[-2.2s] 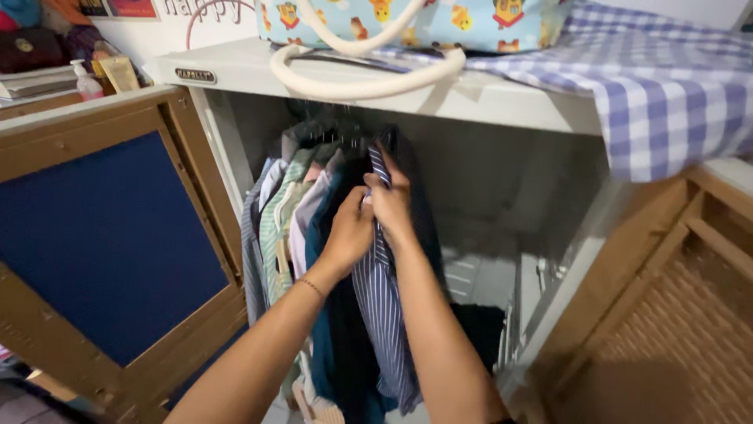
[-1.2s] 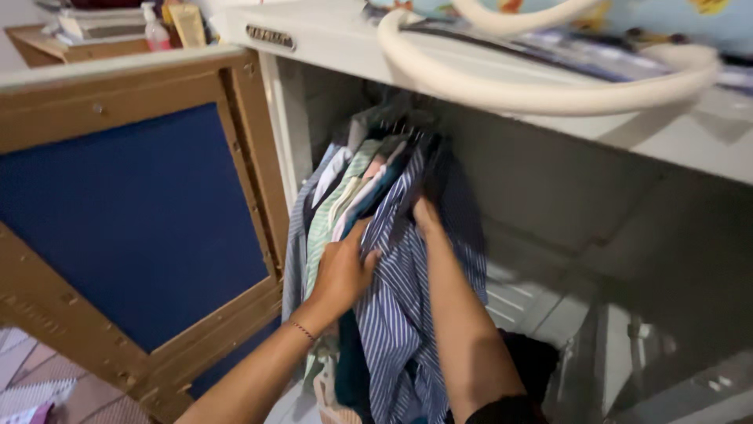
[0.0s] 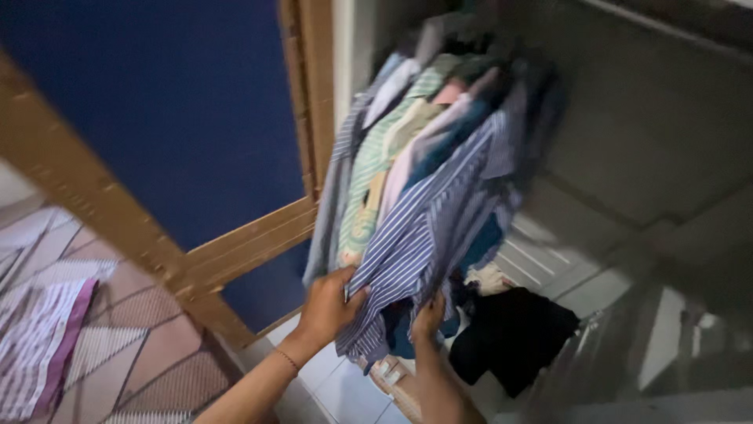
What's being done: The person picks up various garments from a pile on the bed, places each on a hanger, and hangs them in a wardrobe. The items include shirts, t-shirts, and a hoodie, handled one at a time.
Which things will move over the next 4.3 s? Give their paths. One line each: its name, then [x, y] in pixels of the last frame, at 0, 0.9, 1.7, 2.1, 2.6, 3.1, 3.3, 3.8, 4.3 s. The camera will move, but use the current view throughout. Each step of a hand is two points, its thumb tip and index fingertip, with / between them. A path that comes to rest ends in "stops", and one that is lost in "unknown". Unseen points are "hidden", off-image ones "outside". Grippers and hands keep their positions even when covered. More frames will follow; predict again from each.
navy and white striped shirt: [421, 236] hidden hidden hidden hidden [431, 219] stops
left hand: [366, 289]/[362, 278] outside outside outside outside unknown
right hand: [432, 287]/[438, 283] outside outside outside outside outside unknown

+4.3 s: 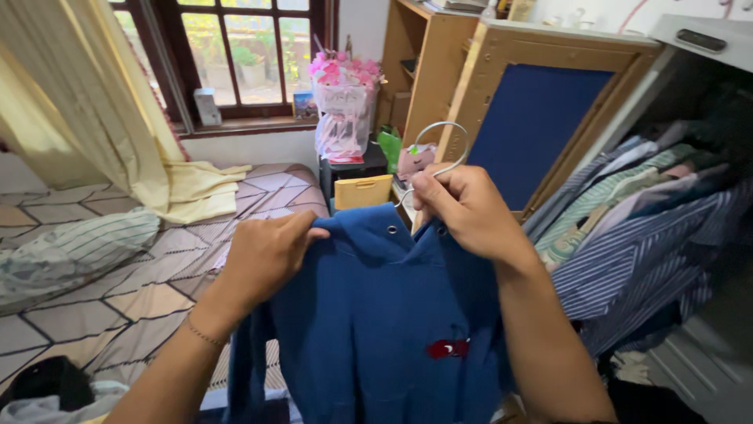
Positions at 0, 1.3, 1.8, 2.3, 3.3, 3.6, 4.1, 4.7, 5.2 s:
blue cherry hoodie on a hanger: [382, 324] [574, 388] outside outside [743, 350] [693, 327] [688, 289] [649, 279] [657, 285]
left hand: [325, 233]/[304, 234] [568, 247]/[563, 239] [653, 304]/[658, 289] [741, 370]/outside outside outside [721, 237]/[715, 230] [641, 260]/[641, 249] [561, 309]/[562, 298]
right hand: [415, 177]/[413, 201] outside/[667, 385] outside outside outside outside outside [721, 222]/[737, 217] [685, 302]/[697, 296]

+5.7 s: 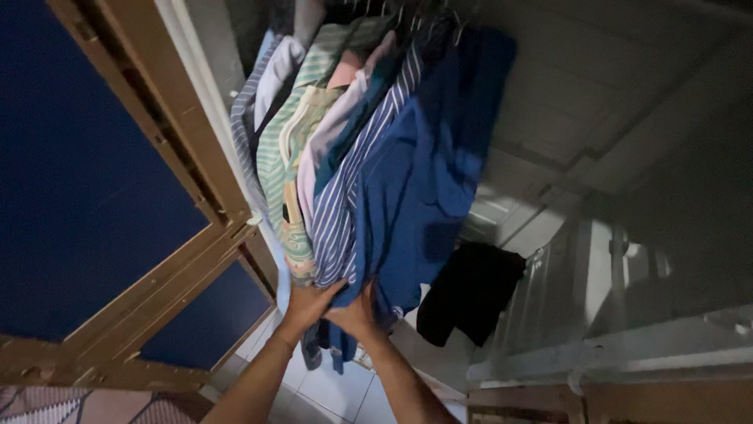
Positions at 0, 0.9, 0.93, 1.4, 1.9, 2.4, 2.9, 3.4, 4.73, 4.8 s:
blue cherry hoodie on a hanger: [418, 188] [436, 183] stops
left hand: [344, 282]/[333, 256] [349, 273]/[292, 256] [348, 273]/[294, 255] [331, 277]/[314, 258] [340, 282]/[313, 247] [329, 278]/[274, 254] [332, 288]/[321, 268] outside outside outside
right hand: [318, 308]/[343, 265] [366, 306]/[332, 316] [367, 302]/[334, 311] [360, 277]/[336, 284] [355, 275]/[336, 279] [352, 289]/[348, 286] [342, 300]/[349, 293] [278, 407]/[286, 383] outside outside

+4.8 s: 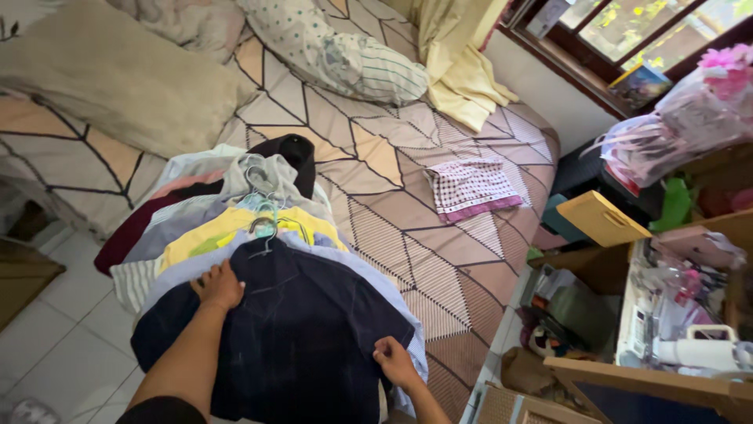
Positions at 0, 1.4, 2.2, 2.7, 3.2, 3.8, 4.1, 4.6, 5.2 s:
dark navy collared shirt on a hanger: [285, 336] outside outside outside outside outside outside outside outside
left hand: [244, 283]/[226, 259] outside outside outside outside outside outside outside outside
right hand: [372, 350]/[375, 343] outside outside outside outside outside outside outside outside

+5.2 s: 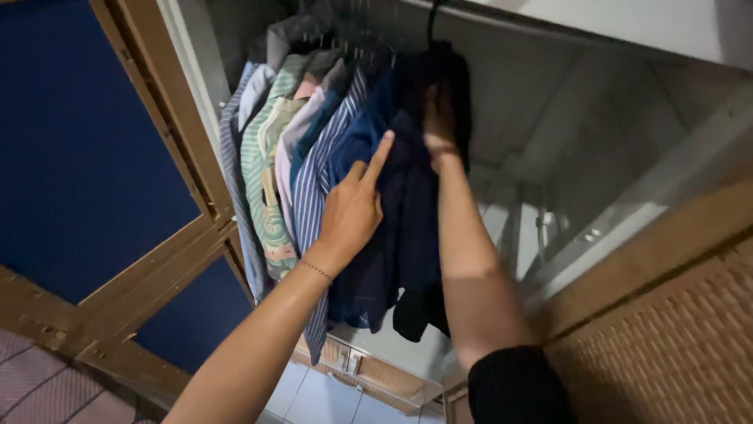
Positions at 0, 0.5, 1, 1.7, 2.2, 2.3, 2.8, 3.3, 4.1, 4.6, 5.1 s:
dark navy collared shirt on a hanger: [406, 206] [373, 208] [385, 187] hidden hidden hidden hidden hidden hidden hidden hidden
left hand: [372, 190]/[389, 136] [340, 176]/[355, 137] [343, 231]/[358, 206] outside outside outside outside outside unknown
right hand: [430, 90]/[444, 74] [385, 105]/[400, 90] [359, 225]/[370, 216] [281, 359]/[287, 345] outside outside outside outside outside unknown

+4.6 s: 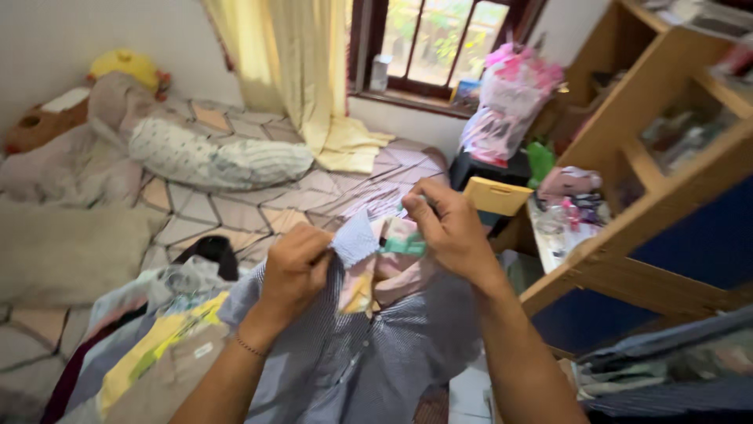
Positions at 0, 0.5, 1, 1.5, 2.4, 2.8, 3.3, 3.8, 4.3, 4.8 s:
light blue pinstriped shirt with pink collar on a hanger: [353, 353] outside outside outside outside [449, 407] [435, 403] [430, 392] [411, 406] [394, 383]
left hand: [332, 251]/[335, 240] [422, 259]/[393, 208] [426, 203]/[440, 202] [395, 199]/[400, 166] [434, 251]/[424, 236] [422, 216]/[413, 204] [402, 207]/[399, 193] [391, 219]/[390, 204] [390, 226]/[394, 207] [396, 250]/[407, 216]
right hand: [406, 200]/[411, 211] [506, 156]/[506, 175] [516, 176]/[519, 187] [516, 178]/[512, 192] [531, 177]/[522, 190] [485, 249]/[514, 251] [443, 263]/[461, 252] [509, 202]/[513, 211] [514, 260]/[544, 233] [505, 251]/[497, 249]

